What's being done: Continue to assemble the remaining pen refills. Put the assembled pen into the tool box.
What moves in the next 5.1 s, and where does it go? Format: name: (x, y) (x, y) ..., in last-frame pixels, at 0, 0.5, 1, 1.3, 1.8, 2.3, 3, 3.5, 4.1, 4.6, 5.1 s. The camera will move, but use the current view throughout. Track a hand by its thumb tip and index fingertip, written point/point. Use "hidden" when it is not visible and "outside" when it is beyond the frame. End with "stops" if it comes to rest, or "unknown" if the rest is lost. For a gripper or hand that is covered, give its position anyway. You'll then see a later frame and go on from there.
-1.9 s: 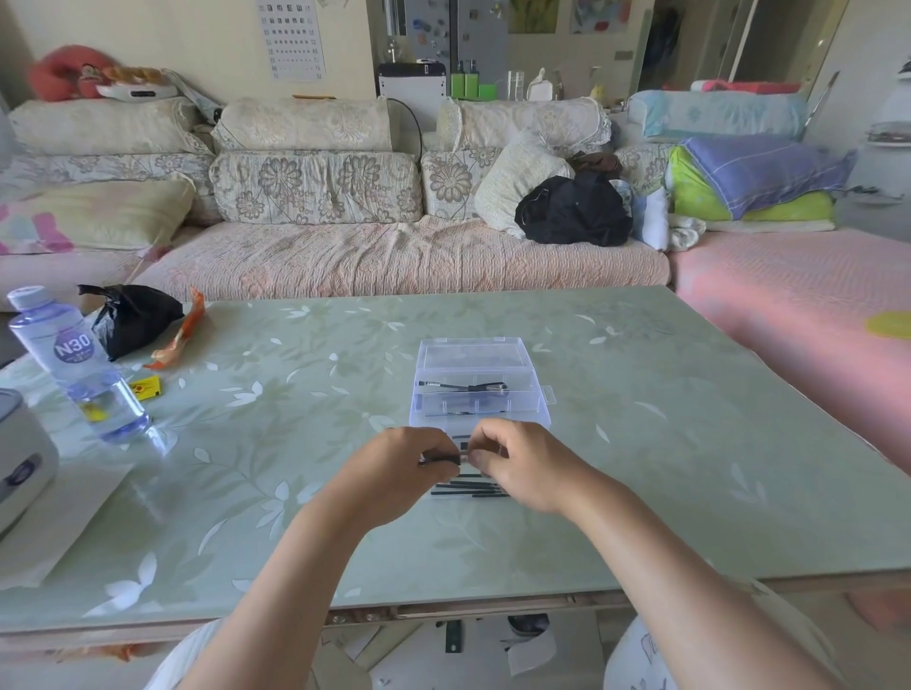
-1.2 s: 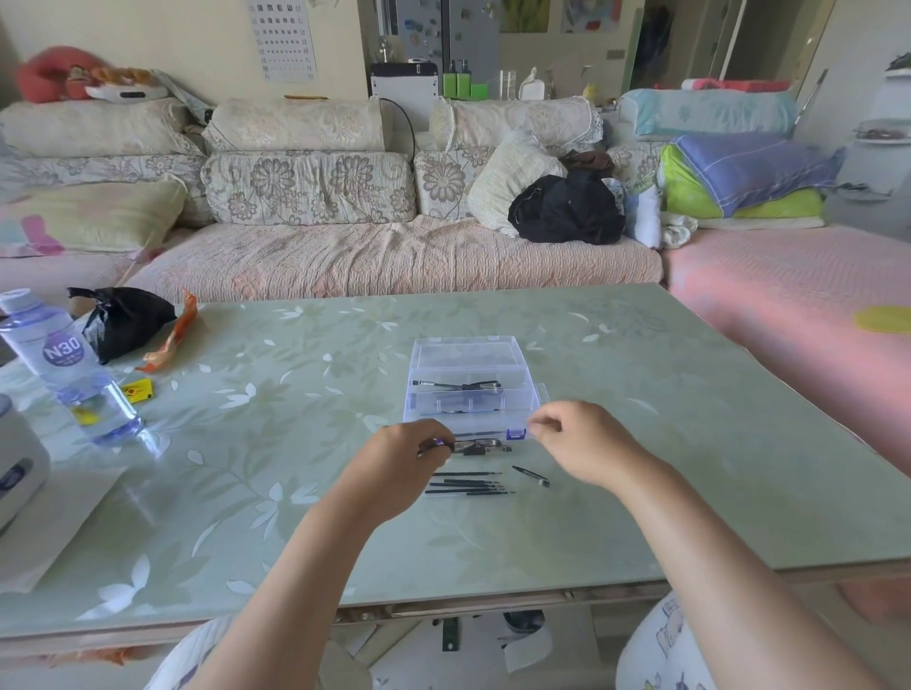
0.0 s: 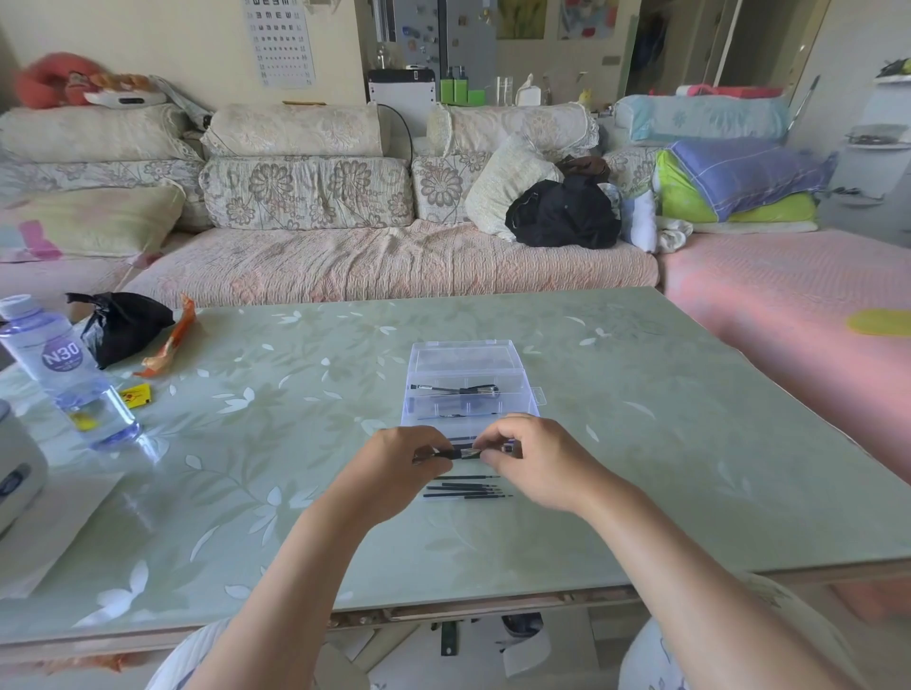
black gel pen: (444, 454) (451, 454) (456, 440) (459, 424) (465, 384) (458, 389) stops
clear pen cap with black clip: (498, 448) (491, 446) (486, 431) (483, 423) (496, 378) hidden hidden hidden hidden hidden hidden
black gel pen: (469, 449) (469, 449) (469, 449) (469, 449) (469, 449) (469, 449) (470, 449) (473, 460) (473, 445) (465, 466) (452, 441)
left hand: (448, 459)/(457, 459) (444, 467)/(448, 461) (446, 447)/(451, 443) (451, 433)/(456, 426) (435, 415)/(442, 403) (442, 431)/(452, 411) (449, 455)/(458, 447) (456, 458)/(466, 440) (465, 443)/(466, 454) (474, 469)/(464, 472) (444, 442)/(447, 442)
right hand: (483, 450)/(476, 450) (473, 452)/(470, 450) (477, 433)/(474, 450) (475, 428)/(468, 421) (495, 375)/(490, 374) (491, 381)/(474, 382) (497, 438)/(483, 436) (498, 452)/(495, 451) (482, 448)/(479, 442) (483, 462)/(495, 479) (493, 437)/(486, 437)

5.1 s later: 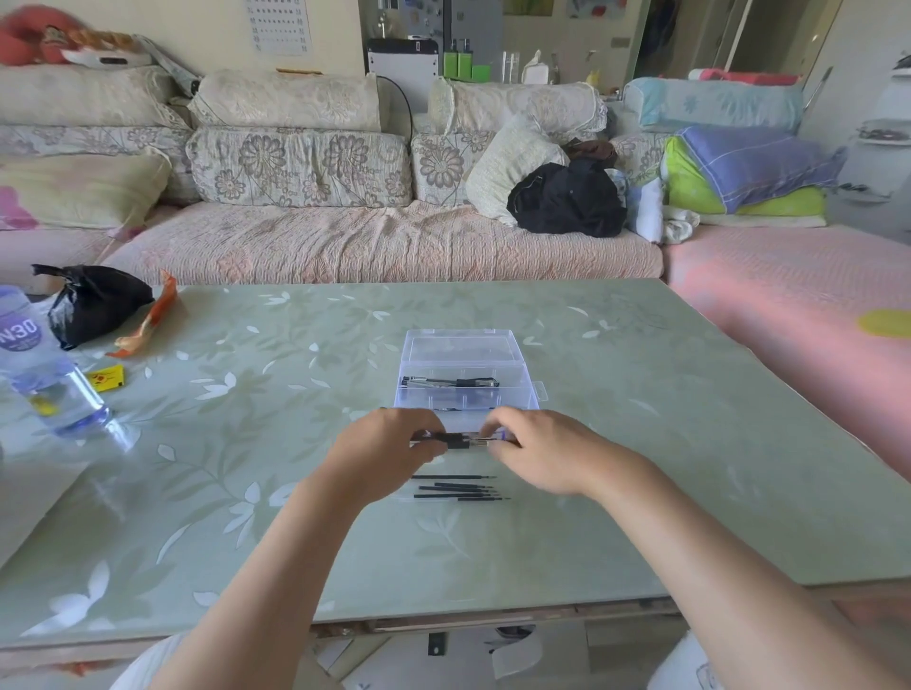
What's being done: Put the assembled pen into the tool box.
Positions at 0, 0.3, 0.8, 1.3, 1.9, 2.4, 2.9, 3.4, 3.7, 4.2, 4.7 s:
black gel pen: (447, 438) (434, 442) (448, 462) (458, 480) (456, 490) (459, 483) (460, 477) (457, 469) (463, 463) (460, 469) (384, 435)
clear pen cap with black clip: (492, 438) (523, 447) (506, 441) hidden hidden hidden hidden hidden hidden hidden (527, 471)
left hand: (439, 440)/(442, 440) (428, 447)/(432, 448) (445, 467)/(452, 464) (447, 487)/(451, 487) (445, 504)/(445, 497) (452, 486)/(449, 493) (456, 476)/(450, 489) (446, 482)/(455, 464) (454, 463)/(454, 482) (463, 470)/(454, 472) (381, 451)/(390, 445)
right hand: (492, 437)/(484, 436) (527, 449)/(505, 450) (495, 451)/(484, 439) (481, 476)/(480, 485) (476, 491)/(475, 488) (476, 492)/(478, 488) (478, 480)/(479, 475) (478, 471)/(482, 467) (480, 463)/(484, 459) (478, 469)/(483, 465) (524, 441)/(524, 450)

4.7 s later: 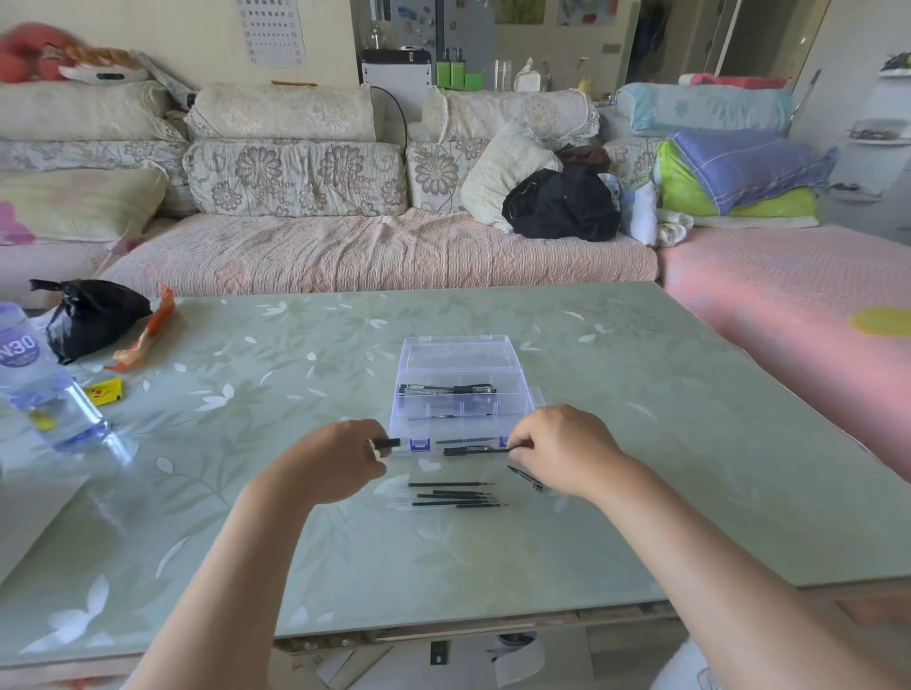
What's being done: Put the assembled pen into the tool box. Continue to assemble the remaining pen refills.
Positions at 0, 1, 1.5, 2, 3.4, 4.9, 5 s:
black gel pen: (382, 444) (431, 450) (449, 456) (415, 444) (393, 428) (411, 449) (414, 456)
thin pen refill: (491, 450) (457, 480) stops
thin pen refill: (450, 415) (450, 415) (450, 415) (450, 415) (449, 405) (460, 441) (459, 441)
left hand: (378, 460)/(387, 453) (436, 452)/(435, 452) (443, 460)/(445, 460) (417, 452)/(421, 445) (394, 426)/(411, 425) (414, 451)/(444, 448) (422, 460)/(448, 449)
right hand: (521, 447)/(521, 456) (526, 466)/(526, 475) (507, 481)/(507, 475) (481, 404)/(467, 400) (474, 404)/(462, 399) (499, 432)/(486, 436) (494, 436)/(482, 439)

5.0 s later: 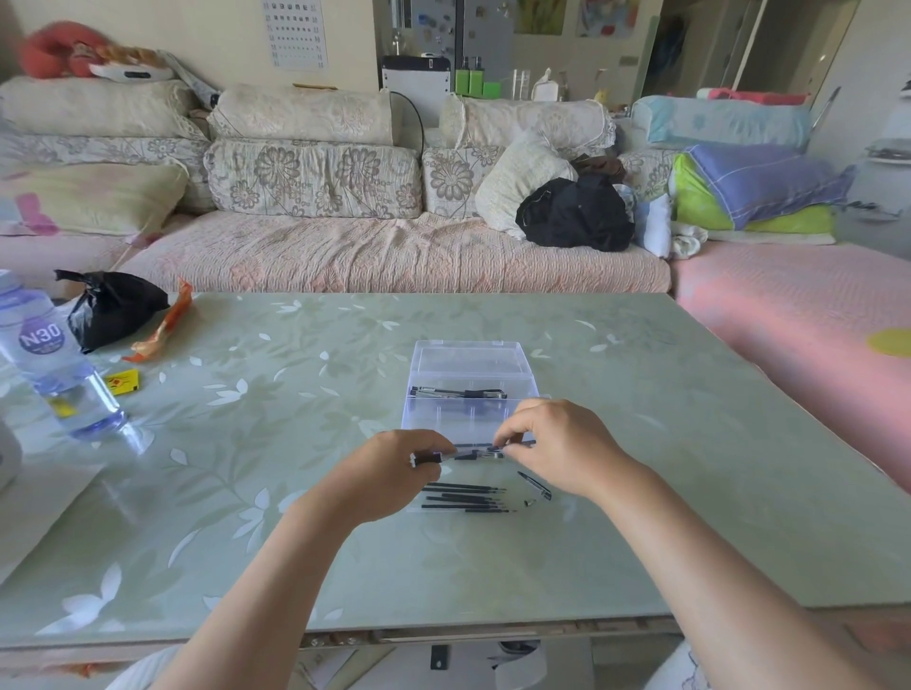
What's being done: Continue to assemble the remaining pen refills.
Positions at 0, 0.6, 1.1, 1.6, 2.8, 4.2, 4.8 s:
black gel pen: (426, 458) (438, 458) (450, 460) (463, 461) stops
small metal pen tip: (527, 502) (527, 502) (527, 502) (527, 504) (480, 452) (482, 462) (487, 461)
left hand: (433, 462)/(460, 453) (443, 467)/(460, 461) (451, 467)/(472, 459) (462, 470)/(488, 459) (464, 468)/(475, 463) (465, 467)/(477, 471) (470, 468)/(477, 462)
right hand: (506, 442)/(494, 444) (504, 452)/(504, 456) (526, 473)/(516, 462) (534, 504)/(527, 501) (484, 459)/(482, 458) (478, 458)/(495, 483) (484, 463)/(497, 462)

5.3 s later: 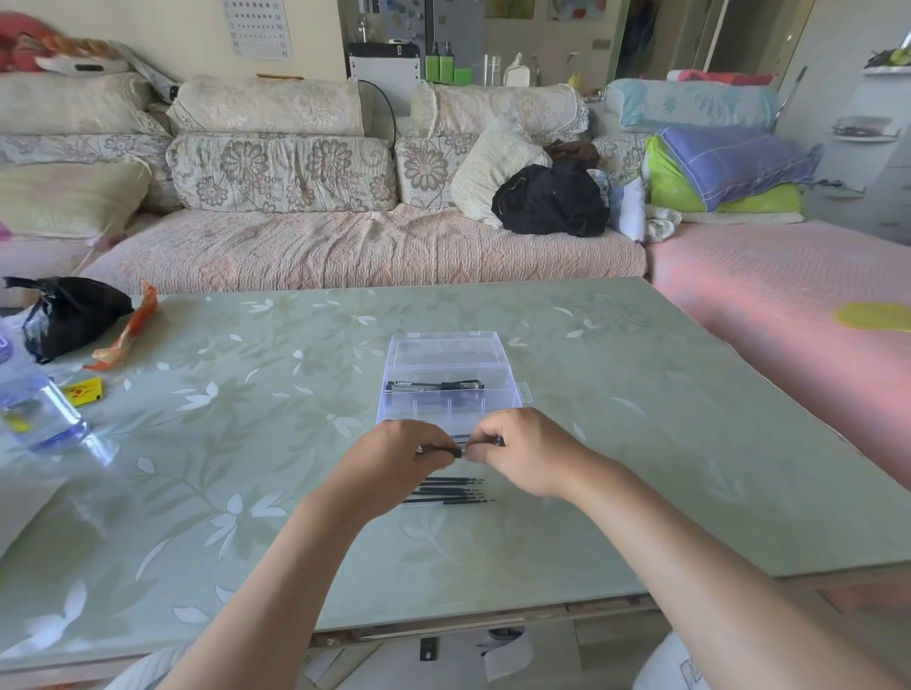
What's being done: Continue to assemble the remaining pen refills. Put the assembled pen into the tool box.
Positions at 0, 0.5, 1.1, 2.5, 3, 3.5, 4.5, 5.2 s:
black gel pen: (441, 450) (448, 444) (447, 452) (445, 444) (456, 389) (437, 384) stops
clear pen cap with black clip: hidden (513, 472) (497, 448) (483, 440) (485, 389) hidden hidden hidden
left hand: (448, 454)/(458, 455) (445, 445)/(453, 454) (442, 454)/(452, 452) (436, 450)/(447, 449) (411, 408)/(411, 379) (414, 448)/(416, 406) (419, 448)/(430, 441) (434, 454)/(445, 430)
right hand: (465, 449)/(472, 456) (507, 457)/(517, 462) (496, 450)/(489, 451) (467, 446)/(460, 451) (479, 389)/(471, 387) (466, 375)/(462, 376) (455, 436)/(440, 436) (459, 436)/(452, 440)

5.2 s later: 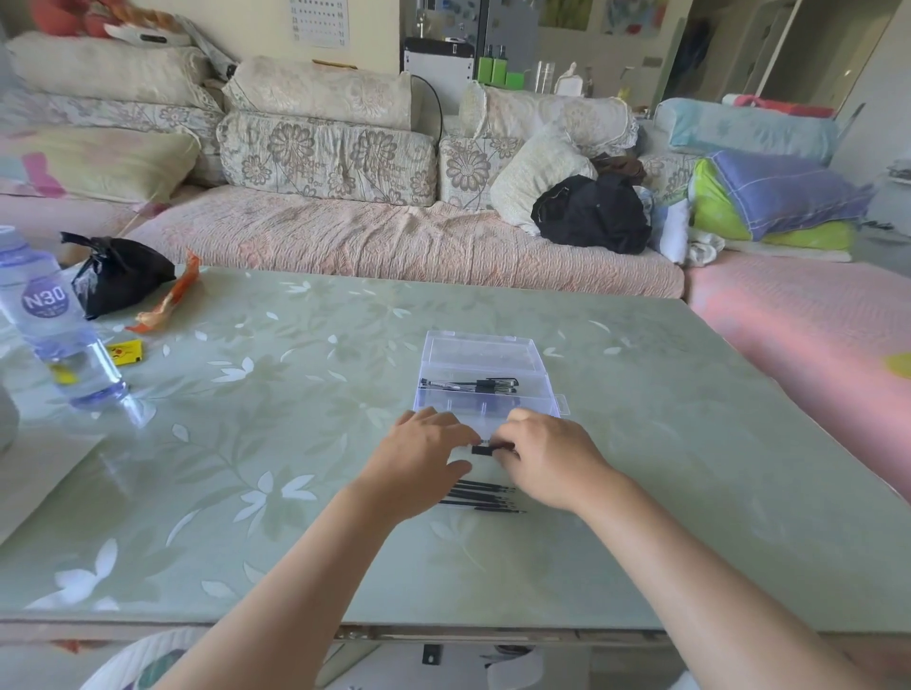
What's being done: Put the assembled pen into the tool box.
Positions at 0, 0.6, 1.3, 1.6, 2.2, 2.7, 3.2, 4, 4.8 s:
clear pen cap with black clip: (503, 447) (503, 452) (503, 460) (529, 464) (524, 469) (518, 461) stops
left hand: (471, 457)/(483, 433) (485, 456)/(479, 451) (474, 458)/(473, 454) (464, 458)/(463, 454) (476, 468)/(479, 462) (476, 462)/(477, 474) (483, 466)/(482, 459) (485, 466)/(480, 461) (476, 455)/(474, 458)
right hand: (498, 442)/(488, 444) (494, 450)/(497, 464) (492, 461)/(485, 450) (543, 461)/(510, 462) (506, 465)/(496, 454) (503, 459)/(500, 465) (502, 463)/(504, 458) (502, 463)/(505, 458) (506, 453)/(501, 457)

